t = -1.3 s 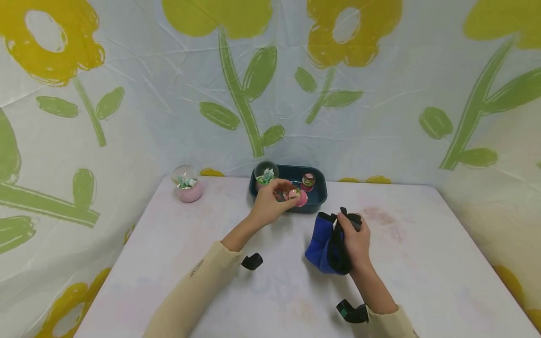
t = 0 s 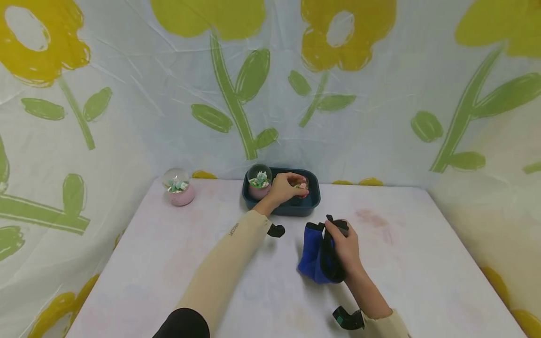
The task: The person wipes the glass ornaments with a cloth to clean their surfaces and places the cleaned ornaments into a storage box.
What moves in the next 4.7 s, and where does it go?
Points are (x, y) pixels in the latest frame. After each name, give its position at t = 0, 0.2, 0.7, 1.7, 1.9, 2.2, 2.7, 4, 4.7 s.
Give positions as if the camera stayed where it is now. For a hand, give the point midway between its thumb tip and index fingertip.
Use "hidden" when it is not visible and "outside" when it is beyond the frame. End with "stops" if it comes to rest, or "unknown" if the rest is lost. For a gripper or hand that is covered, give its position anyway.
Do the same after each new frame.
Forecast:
blue and black cloth: (321, 253) (322, 253) (326, 254) (328, 252) (328, 253) (329, 252) (323, 248) (316, 242) (330, 242)
left hand: (315, 185) (315, 185) (317, 187) (317, 191) (318, 191) (312, 183) (282, 153) (178, 188) (188, 192)
right hand: (339, 224) (338, 224) (342, 224) (344, 223) (345, 224) (345, 223) (337, 219) (333, 211) (347, 214)

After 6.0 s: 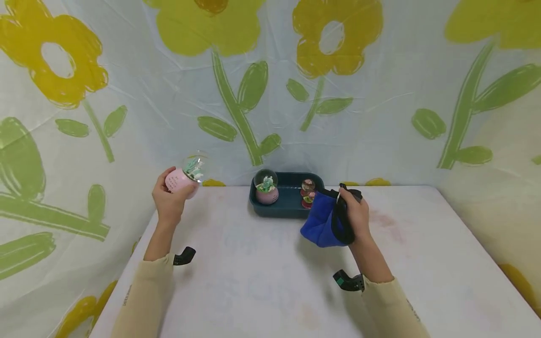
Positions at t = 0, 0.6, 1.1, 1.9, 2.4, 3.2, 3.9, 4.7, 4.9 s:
large snow globe with light pink base: (187, 176) (215, 191) (258, 210) (267, 226) (270, 236) (267, 222) (263, 230) (266, 218) (267, 217)
blue and black cloth: (327, 219) (314, 213) (300, 214) (289, 239) (307, 250) (288, 246) (300, 249) (291, 232) (288, 231)
left hand: (193, 176) (223, 191) (261, 208) (278, 225) (278, 232) (282, 223) (278, 230) (278, 216) (280, 218)
right hand: (348, 190) (335, 186) (323, 188) (293, 218) (295, 216) (310, 212) (285, 222) (305, 210) (295, 211)

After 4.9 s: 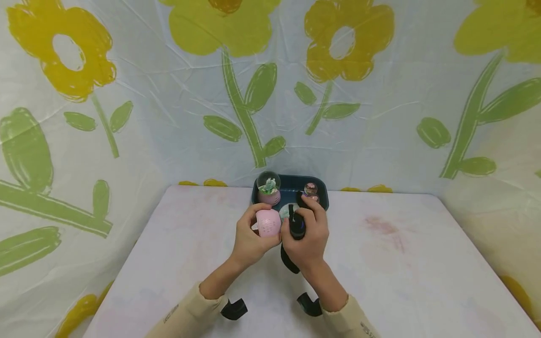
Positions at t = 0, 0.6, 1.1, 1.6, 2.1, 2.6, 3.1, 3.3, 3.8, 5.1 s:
large snow globe with light pink base: (276, 222) (277, 233) (282, 223) (278, 219) (278, 233) (280, 218) (277, 223) (279, 231) (290, 240) (278, 236)
blue and black cloth: (293, 235) (312, 250) (305, 246) (295, 237) (311, 245) (302, 238) (296, 238) (301, 250) (321, 251) (313, 247)
left hand: (285, 222) (286, 231) (285, 219) (286, 220) (284, 227) (284, 215) (288, 221) (292, 231) (295, 234) (284, 229)
right hand: (301, 215) (293, 219) (322, 208) (303, 211) (299, 214) (332, 206) (305, 208) (296, 215) (312, 212) (298, 218)

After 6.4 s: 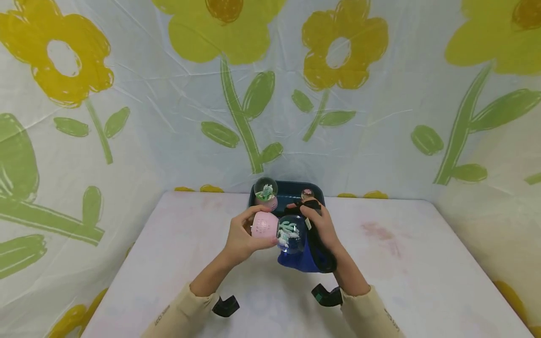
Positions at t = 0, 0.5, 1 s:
blue and black cloth: (310, 247) (302, 246) (298, 245)
right hand: (307, 206) (327, 208) (312, 206)

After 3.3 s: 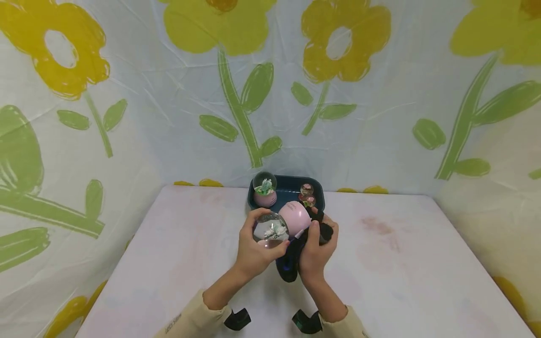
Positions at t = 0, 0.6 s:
large snow globe with light pink base: (282, 225) (274, 233)
right hand: (324, 219) (296, 227)

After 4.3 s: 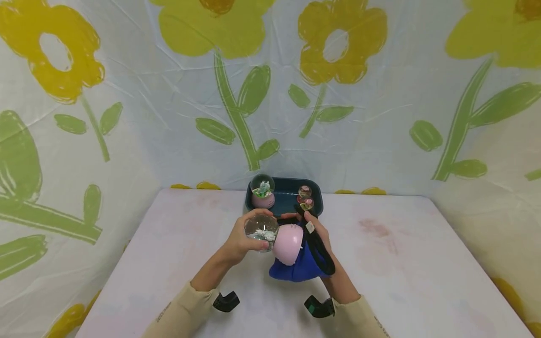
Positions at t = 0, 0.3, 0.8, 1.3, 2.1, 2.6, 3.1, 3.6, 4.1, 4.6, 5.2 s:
large snow globe with light pink base: hidden (277, 233) (275, 232) (279, 233) (274, 230) (273, 230) (282, 201) (290, 190) stops
blue and black cloth: hidden (300, 255) (300, 250) (305, 253) (305, 245) (312, 246) (335, 238) (337, 238) (339, 241) stops

